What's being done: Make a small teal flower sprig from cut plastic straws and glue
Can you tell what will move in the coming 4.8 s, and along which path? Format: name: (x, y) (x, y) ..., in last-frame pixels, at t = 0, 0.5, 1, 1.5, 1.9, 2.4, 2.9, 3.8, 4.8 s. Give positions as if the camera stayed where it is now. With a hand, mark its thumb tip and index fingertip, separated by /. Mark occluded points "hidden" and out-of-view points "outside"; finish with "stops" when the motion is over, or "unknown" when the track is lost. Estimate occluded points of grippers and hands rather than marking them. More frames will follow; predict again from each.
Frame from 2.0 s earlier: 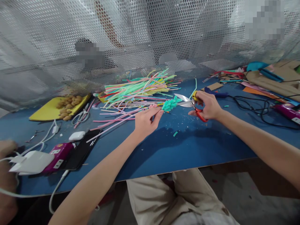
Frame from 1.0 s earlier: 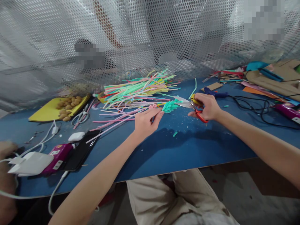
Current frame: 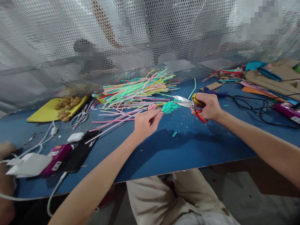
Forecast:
scissors with red and yellow handles: (193, 105) (192, 103) (195, 99) (194, 101) (197, 102) stops
teal sprig of cut straw pieces: (170, 107) (170, 106) (169, 103) (176, 111) (175, 114) (173, 116) (174, 118) (173, 118) (173, 112)
right hand: (192, 110)/(204, 107) (195, 106)/(203, 105) (189, 106)/(198, 100) (192, 105)/(198, 101) (193, 101)/(193, 98) (186, 118)/(183, 112) (185, 117)/(184, 116) (187, 118)/(185, 118) (184, 116)/(184, 115)

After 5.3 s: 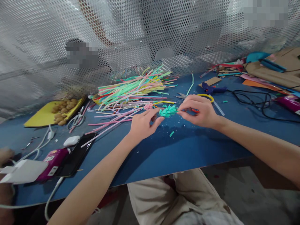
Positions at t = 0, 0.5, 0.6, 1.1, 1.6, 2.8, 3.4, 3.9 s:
scissors with red and yellow handles: (194, 99) (194, 99) (194, 99) (194, 99) (191, 102) (172, 118) (170, 120) (171, 121)
teal sprig of cut straw pieces: (168, 111) (165, 117) (165, 116) (160, 116) (160, 115) (160, 117) (160, 119) (161, 120)
left hand: (163, 118)/(160, 112) (169, 122)/(168, 112) (167, 120)/(167, 111) (164, 118)/(162, 113) (163, 118)/(162, 111) (159, 121)/(162, 119) (161, 121)/(164, 119) (162, 121)/(166, 118)
right hand: (180, 113)/(180, 113) (175, 117)/(173, 116) (177, 113)/(174, 111) (198, 103)/(199, 96) (196, 106)/(199, 104) (177, 123)/(181, 112) (176, 124)/(182, 115) (179, 121)/(183, 117)

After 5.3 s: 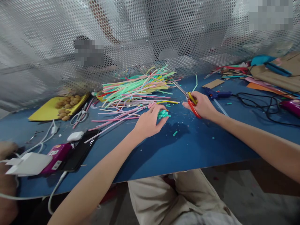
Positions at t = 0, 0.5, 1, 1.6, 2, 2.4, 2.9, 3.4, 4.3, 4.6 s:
scissors with red and yellow handles: (188, 97) (188, 100) (187, 105) (186, 114) (183, 115) (184, 116) (185, 116) (192, 93) (198, 98) (198, 98)
teal sprig of cut straw pieces: (163, 114) (162, 113) (161, 110) (159, 118) (158, 118) (160, 119) (161, 119) (165, 116) (173, 126) (173, 126)
left hand: (166, 118)/(165, 110) (166, 116)/(165, 105) (165, 114)/(164, 102) (163, 117)/(165, 114) (164, 117)/(164, 115) (164, 119)/(165, 116) (166, 118)/(165, 118) (173, 129)/(169, 111) (165, 113)/(164, 113) (166, 114)/(165, 115)
right hand: (183, 104)/(192, 103) (184, 108)/(193, 103) (184, 112)/(190, 106) (187, 116)/(190, 109) (183, 118)/(186, 111) (182, 120)/(187, 114) (184, 118)/(191, 118) (188, 99)/(195, 98) (188, 102)/(188, 103) (182, 114)/(183, 116)

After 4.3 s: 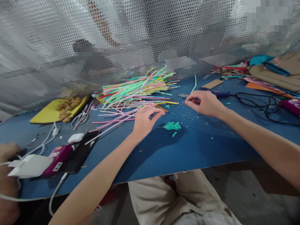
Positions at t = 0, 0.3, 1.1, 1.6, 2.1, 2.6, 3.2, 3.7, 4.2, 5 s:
left hand: (164, 114)/(163, 114) (165, 115)/(164, 116) (163, 115)/(162, 115) (171, 134)/(163, 120) (170, 133)/(160, 121) (168, 128)/(160, 116) (174, 132)/(167, 118) (166, 119)/(161, 114) (162, 117)/(163, 116) (161, 117)/(164, 110)
right hand: (187, 103)/(187, 104) (181, 114)/(182, 117) (179, 117)/(179, 118) (175, 127)/(167, 123) (173, 130)/(173, 131) (176, 120)/(176, 122) (173, 128)/(173, 129) (178, 117)/(178, 121) (179, 115)/(177, 114) (178, 118)/(178, 118)

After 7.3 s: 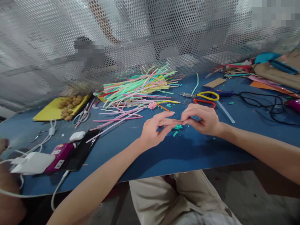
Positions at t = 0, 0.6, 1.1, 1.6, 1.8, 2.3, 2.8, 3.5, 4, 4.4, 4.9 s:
left hand: (174, 127)/(175, 113) (170, 129)/(175, 133) (172, 134)/(179, 126) (171, 135)/(177, 123) (169, 132)/(174, 119) (169, 131)/(173, 116) (171, 136)/(176, 119) (171, 136)/(176, 121) (171, 131)/(175, 121) (164, 117)/(168, 115) (167, 119)/(169, 118)
right hand: (183, 123)/(183, 123) (190, 120)/(187, 121) (191, 124)/(183, 126) (184, 125)/(181, 125) (184, 120)/(181, 123) (184, 115)/(186, 116) (184, 119)/(187, 117) (185, 122)/(191, 115) (185, 118)/(186, 114) (187, 108)/(181, 112) (180, 114)/(179, 112)

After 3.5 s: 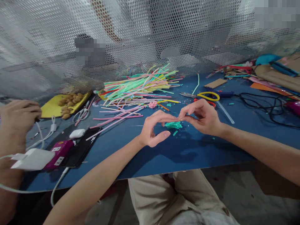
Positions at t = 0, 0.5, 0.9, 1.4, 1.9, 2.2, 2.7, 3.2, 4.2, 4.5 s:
left hand: (171, 135)/(177, 120) (171, 130)/(175, 120) (164, 116)/(168, 114) (168, 119)/(169, 117) (167, 113)/(168, 112) (166, 114)/(169, 112) (164, 116)/(169, 115) (160, 111)/(164, 111) (164, 114)/(164, 112) (164, 114)/(163, 115)
right hand: (185, 121)/(191, 115) (185, 118)/(186, 114) (187, 108)/(182, 111) (180, 114)/(179, 112) (178, 116)/(174, 99) (178, 119)/(172, 101) (181, 127)/(172, 103) (181, 136)/(169, 109) (188, 116)/(174, 105) (190, 111)/(175, 103)

